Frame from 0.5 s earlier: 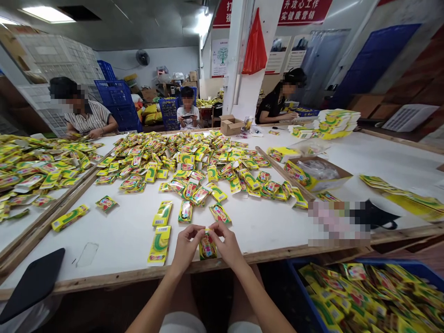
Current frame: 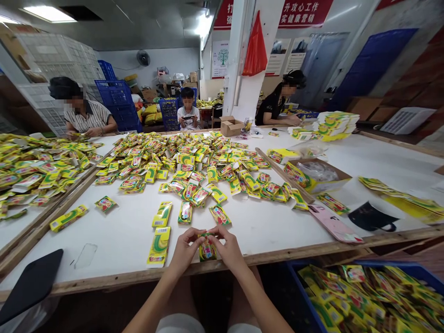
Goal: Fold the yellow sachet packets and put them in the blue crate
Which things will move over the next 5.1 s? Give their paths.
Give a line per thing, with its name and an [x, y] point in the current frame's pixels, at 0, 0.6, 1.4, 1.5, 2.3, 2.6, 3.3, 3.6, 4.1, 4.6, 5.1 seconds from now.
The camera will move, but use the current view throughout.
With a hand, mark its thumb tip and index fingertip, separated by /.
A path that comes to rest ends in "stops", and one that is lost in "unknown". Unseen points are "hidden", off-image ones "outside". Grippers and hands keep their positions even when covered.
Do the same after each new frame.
yellow sachet packet: [159, 246] [184, 239] [204, 249] [204, 246] [204, 249] [206, 247] hidden hidden hidden hidden hidden
yellow sachet packet: [185, 212] [185, 212] [185, 212] [185, 212] [185, 212] [185, 212] [187, 216] [202, 233] [197, 244] stops
left hand: [206, 236]/[208, 233] [186, 242]/[183, 236] [202, 240]/[203, 234] [201, 238]/[202, 229] [202, 232]/[203, 230] [202, 232]/[205, 232] [190, 221]/[184, 213] [202, 248]/[192, 229] [199, 236]/[200, 229] [195, 231]/[196, 231] [192, 234]/[197, 233]
right hand: [209, 234]/[207, 234] [265, 254]/[263, 244] [210, 234]/[207, 233] [211, 230]/[208, 226] [207, 230]/[206, 230] [209, 231]/[207, 233] [293, 250]/[295, 246] [209, 230]/[212, 222] [205, 233]/[201, 235] [199, 230]/[196, 232] [199, 236]/[196, 236]

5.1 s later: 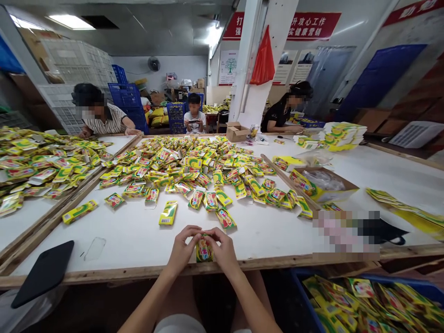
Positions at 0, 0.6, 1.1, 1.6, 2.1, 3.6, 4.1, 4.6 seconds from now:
yellow sachet packet: [168, 214] [205, 227] [210, 238] [210, 242] [206, 243] [212, 247] [217, 248] [211, 246]
left hand: [201, 234]/[205, 234] [203, 238]/[196, 220] [203, 238]/[201, 239] [206, 243]/[200, 245] [202, 241]/[198, 243] [212, 242]/[210, 233] unknown
right hand: [207, 237]/[204, 237] [231, 237]/[229, 233] [212, 235]/[210, 232] [209, 238]/[207, 236] [205, 246]/[202, 238] [218, 236]/[213, 234] [210, 236]/[211, 230] [211, 232]/[210, 230]

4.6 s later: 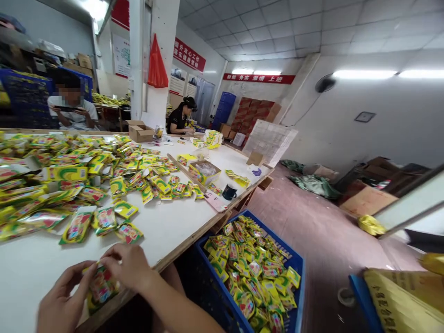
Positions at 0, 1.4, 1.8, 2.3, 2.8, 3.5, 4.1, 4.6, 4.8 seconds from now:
yellow sachet packet: [78, 227] [100, 273] [103, 283] [102, 284] [156, 253] hidden hidden hidden hidden
yellow sachet packet: [129, 233] [129, 233] [129, 233] [129, 233] [129, 233] [123, 262] [111, 278] stops
left hand: [97, 268]/[95, 265] [92, 283]/[79, 261] [89, 276]/[90, 263] [88, 267]/[92, 267] [98, 266]/[106, 250] [125, 259]/[117, 246] [112, 267]/[111, 257] [109, 270]/[107, 263] [108, 278]/[110, 265]
right hand: [101, 263]/[99, 261] [105, 266]/[107, 248] [105, 259]/[102, 259] [99, 260]/[97, 263] [160, 246]/[157, 244] [138, 252]/[144, 239] [118, 260]/[115, 257] [114, 262]/[113, 262] [127, 263]/[125, 265]

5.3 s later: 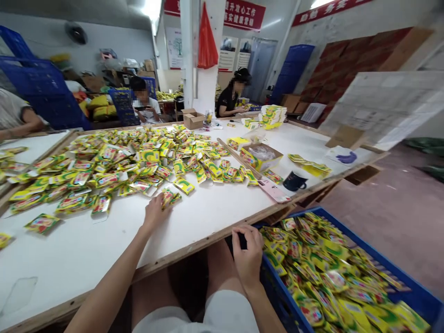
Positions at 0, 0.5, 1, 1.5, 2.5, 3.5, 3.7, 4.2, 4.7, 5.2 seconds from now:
yellow sachet packet: [166, 198] [182, 222] [179, 233] [177, 234] hidden hidden hidden hidden hidden hidden
yellow sachet packet: [175, 196] [175, 196] [175, 196] [175, 196] [178, 203] [185, 232] [185, 234] [185, 232] [258, 214] hidden
left hand: [168, 204]/[161, 193] [185, 230]/[176, 213] [176, 225]/[177, 217] [175, 221]/[176, 219] [175, 200]/[171, 196] [180, 226]/[182, 220] [181, 224]/[183, 222] [180, 220]/[183, 221] [181, 212]/[179, 203] [182, 184]/[180, 185]
right hand: [236, 231]/[234, 231] [187, 220]/[190, 212] [184, 219]/[180, 216] [181, 218]/[178, 219] [225, 226]/[223, 222] [188, 221]/[184, 219] [186, 220]/[184, 220] [187, 216]/[185, 220] [253, 220]/[255, 217] [230, 227]/[229, 225]

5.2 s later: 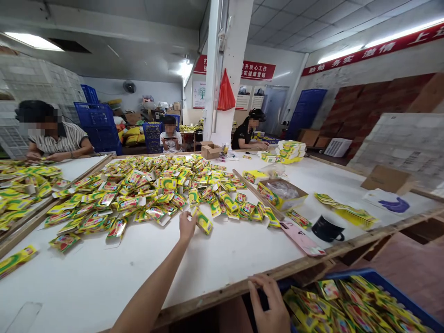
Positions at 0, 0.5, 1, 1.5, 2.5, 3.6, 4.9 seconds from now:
yellow sachet packet: [203, 221] [198, 264] [197, 273] [192, 280] [193, 275] [192, 279] hidden
yellow sachet packet: [194, 197] [194, 197] [194, 197] [194, 197] [194, 197] [194, 197] [202, 216]
left hand: [197, 217]/[194, 217] [196, 261]/[191, 247] [194, 265]/[197, 257] [191, 263]/[193, 263] [192, 256]/[193, 259] [191, 265]/[193, 265] [203, 222]/[204, 225]
right hand: [248, 282]/[247, 278] [199, 263]/[198, 254] [204, 258]/[201, 259] [197, 261]/[193, 261] [196, 260]/[196, 258] [196, 264]/[193, 261] [242, 270]/[240, 264]

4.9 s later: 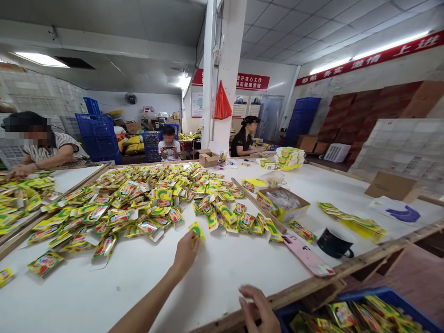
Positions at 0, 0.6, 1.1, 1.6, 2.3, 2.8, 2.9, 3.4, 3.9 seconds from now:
yellow sachet packet: [196, 231] [186, 295] [174, 304] [173, 301] [171, 307] [173, 309] [171, 311] [177, 312] [178, 316]
left hand: [198, 237]/[199, 240] [186, 276]/[187, 269] [178, 287]/[180, 274] [179, 280]/[178, 268] [167, 274]/[177, 263] [170, 269]/[187, 279] [170, 271]/[186, 283] [181, 298]/[181, 283] [181, 293]/[185, 286]
right hand: [240, 297]/[238, 289] [200, 281]/[196, 267] [189, 282]/[191, 272] [188, 272]/[183, 271] [180, 286]/[180, 267] [187, 304]/[171, 296] [188, 313]/[173, 297] [189, 294]/[190, 278] [187, 287]/[183, 284]

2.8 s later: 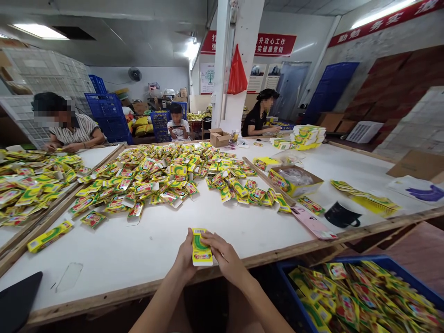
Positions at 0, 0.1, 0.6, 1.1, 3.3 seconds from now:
left hand: [194, 226]/[208, 233] [194, 226]/[207, 235] [205, 244]/[204, 235] [205, 241]/[207, 237] unknown
right hand: [210, 247]/[198, 241] [211, 253]/[199, 242] [211, 243]/[211, 232] [209, 238]/[205, 235] unknown

